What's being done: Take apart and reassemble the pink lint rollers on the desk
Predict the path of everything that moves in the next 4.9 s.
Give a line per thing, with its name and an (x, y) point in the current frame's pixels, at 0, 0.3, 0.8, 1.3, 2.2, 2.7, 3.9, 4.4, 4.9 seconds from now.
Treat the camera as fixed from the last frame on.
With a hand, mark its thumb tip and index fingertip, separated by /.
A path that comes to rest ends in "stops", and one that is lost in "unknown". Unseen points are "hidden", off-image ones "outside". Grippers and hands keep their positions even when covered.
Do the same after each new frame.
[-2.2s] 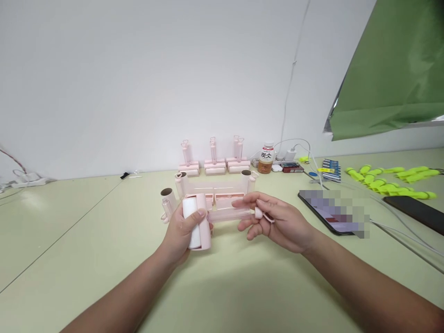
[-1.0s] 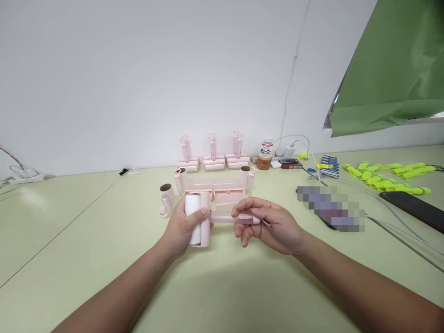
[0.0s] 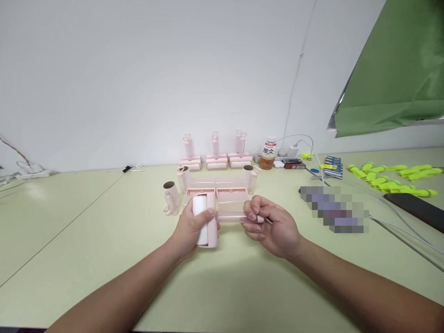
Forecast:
pink lint roller with heart-loop handle: (209, 220) (209, 221) (202, 205) (203, 195) (235, 210) (238, 212) (236, 212) (237, 208) (244, 208)
translucent pink roller cover: hidden hidden hidden (230, 202) (257, 185) (250, 193) (243, 200) (241, 195) (246, 197)
left hand: (217, 207)/(210, 201) (218, 208)/(209, 202) (193, 195)/(217, 192) (211, 208)/(214, 209) (226, 235)/(222, 232) (226, 236)/(223, 235) (227, 234)/(222, 235) (231, 223)/(230, 232) (190, 132)/(187, 128)
right hand: (255, 215)/(259, 214) (255, 214)/(260, 215) (245, 198)/(245, 205) (243, 207)/(237, 196) (269, 188)/(261, 177) (262, 196)/(255, 181) (248, 209)/(242, 193) (251, 200)/(244, 188) (253, 196)/(247, 196)

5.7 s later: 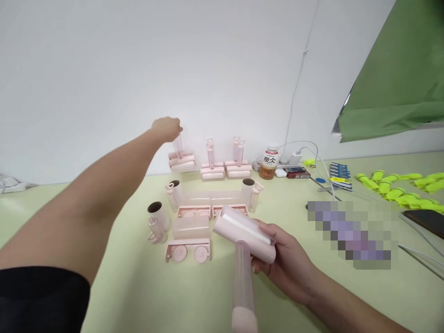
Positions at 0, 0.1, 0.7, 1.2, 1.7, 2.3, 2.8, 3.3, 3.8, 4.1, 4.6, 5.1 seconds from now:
pink lint roller with heart-loop handle: (243, 240) (243, 240) (239, 239) (236, 240) (236, 241) (245, 239) (232, 211) (194, 162) (180, 169) (183, 168) (183, 169) (181, 174)
translucent pink roller cover: (246, 228) (246, 227) (241, 226) (238, 228) (238, 229) (256, 234) (237, 227) (196, 173) (181, 177) (183, 175) (184, 175) (182, 180)
pair of pink lint rollers: (179, 149) (179, 146) (226, 165) (226, 172) (226, 175) stops
right hand: (256, 225)/(241, 220) (255, 226)/(240, 219) (254, 226)/(239, 218) (251, 227)/(237, 221) (251, 226)/(235, 221) (254, 218)/(239, 220) (261, 212)/(235, 216) (255, 221)/(238, 223) (243, 233)/(235, 233) (241, 236)/(234, 236) (238, 244)/(231, 243) (234, 252)/(229, 252)

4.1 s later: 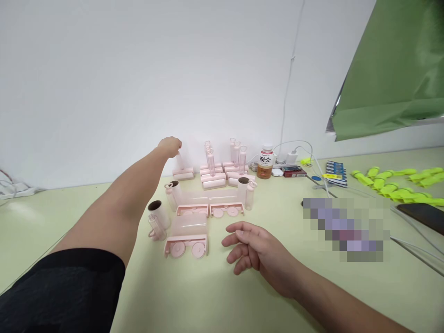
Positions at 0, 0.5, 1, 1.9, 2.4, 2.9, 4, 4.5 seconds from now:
white adhesive paper roll: (159, 215) (159, 215) (159, 215) (160, 218) (159, 216) (158, 213) (247, 228) (241, 227)
left hand: (178, 154)/(181, 149) (182, 150)/(183, 143) (164, 190)/(159, 196) (161, 204)/(154, 212) (168, 218)/(171, 223) (187, 230)/(192, 224) (223, 246)/(215, 258) (198, 261)/(194, 275)
right hand: (235, 231)/(229, 232) (232, 238)/(227, 238) (228, 246)/(224, 246) (229, 242)/(226, 242) (229, 242)/(226, 242) (229, 242)/(226, 243) (241, 238)/(229, 231) (235, 239)/(234, 225)

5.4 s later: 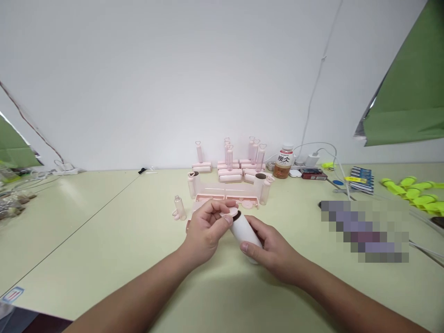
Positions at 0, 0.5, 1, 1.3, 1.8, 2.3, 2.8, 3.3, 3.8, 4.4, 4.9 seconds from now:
white adhesive paper roll: (246, 236) (247, 237) (247, 239) (247, 231) (255, 235) (256, 233) (247, 221) (245, 221) (247, 221) (242, 222) (244, 214)
round pink end cap: (232, 212) (233, 213) (235, 214) (241, 205) (250, 209) (258, 212) (265, 215) hidden hidden hidden hidden
round pink end cap: hidden hidden hidden hidden (199, 227) (211, 231) (210, 210) (220, 215) (223, 213) (222, 210) (224, 204)
left hand: (234, 215)/(228, 215) (234, 218)/(229, 215) (241, 222)/(238, 215) (240, 229)/(230, 191) (200, 226)/(194, 236) (208, 232)/(202, 239) (211, 206)/(209, 203) (221, 214)/(210, 219) (225, 219)/(214, 223) (223, 218)/(216, 205) (227, 225)/(228, 201)
right hand: (240, 243)/(232, 226) (240, 243)/(233, 229) (240, 240)/(237, 234) (244, 231)/(239, 225) (249, 223)/(247, 206) (248, 217)/(248, 212) (256, 211)/(254, 208) (252, 217)/(256, 217) (253, 215)/(256, 218) (247, 220)/(243, 226) (255, 216)/(246, 206)

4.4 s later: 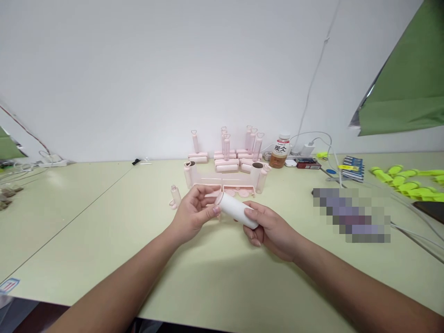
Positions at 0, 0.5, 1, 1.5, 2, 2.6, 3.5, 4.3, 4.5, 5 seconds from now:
white adhesive paper roll: (239, 211) (240, 202) (247, 218) (252, 206) (247, 215) (237, 234) (241, 238) (244, 237) (242, 232) (243, 230)
pink roller holder frame: hidden hidden hidden (203, 222) (198, 223) (217, 230) (227, 233) (229, 243) (231, 241) (235, 240)
round pink end cap: (219, 199) (221, 193) (229, 207) hidden hidden hidden hidden hidden hidden hidden
left hand: (220, 207)/(213, 195) (224, 214)/(225, 190) (224, 214)/(226, 202) (207, 222)/(212, 221) (212, 206)/(211, 201) (225, 210)/(225, 200) (235, 228)/(237, 209) (230, 214)/(233, 209) (227, 209)/(231, 208) (221, 229)/(235, 218)
right hand: (243, 208)/(240, 214) (251, 205)/(243, 195) (261, 221)/(236, 200) (266, 193)/(244, 194) (254, 197)/(234, 207) (245, 207)/(219, 225) (240, 212)/(225, 226) (238, 226)/(225, 227) (232, 238)/(235, 199) (242, 243)/(229, 204)

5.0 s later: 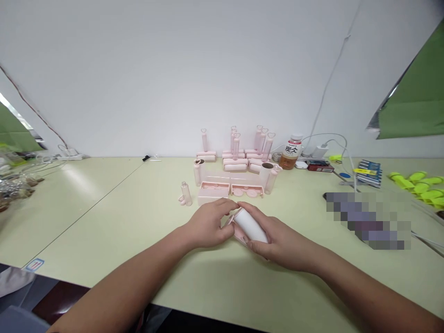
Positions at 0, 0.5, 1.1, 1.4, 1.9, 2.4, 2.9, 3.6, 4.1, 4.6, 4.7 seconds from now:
white adhesive paper roll: (251, 228) (251, 232) (253, 235) (253, 238) (253, 228) (253, 231) (253, 232) (252, 218) (252, 216) stops
pink roller holder frame: (243, 238) (243, 244) (246, 250) (247, 253) (246, 239) (249, 245) (249, 245) (250, 229) (250, 227) (247, 224) (247, 224)
clear pink handle with heart loop: (186, 194) (186, 194) (186, 194) (186, 194) (186, 194) (186, 194) (186, 194) (186, 194) (185, 193) (210, 207) (212, 206)
left hand: (229, 226)/(244, 217) (227, 230)/(239, 223) (227, 231)/(234, 228) (228, 231)/(231, 233) (237, 227)/(245, 212) (250, 232)/(243, 213) (251, 235)/(241, 214) (194, 181)/(183, 175) (191, 192)/(186, 192) (219, 203)/(201, 204) (222, 203)/(207, 203)
right hand: (250, 242)/(238, 203) (249, 248)/(237, 207) (258, 254)/(236, 210) (259, 257)/(234, 217) (251, 240)/(239, 201) (249, 242)/(237, 203) (249, 245)/(236, 205) (255, 219)/(248, 214) (256, 216)/(251, 204) (253, 226)/(249, 204) (254, 227)/(248, 204)

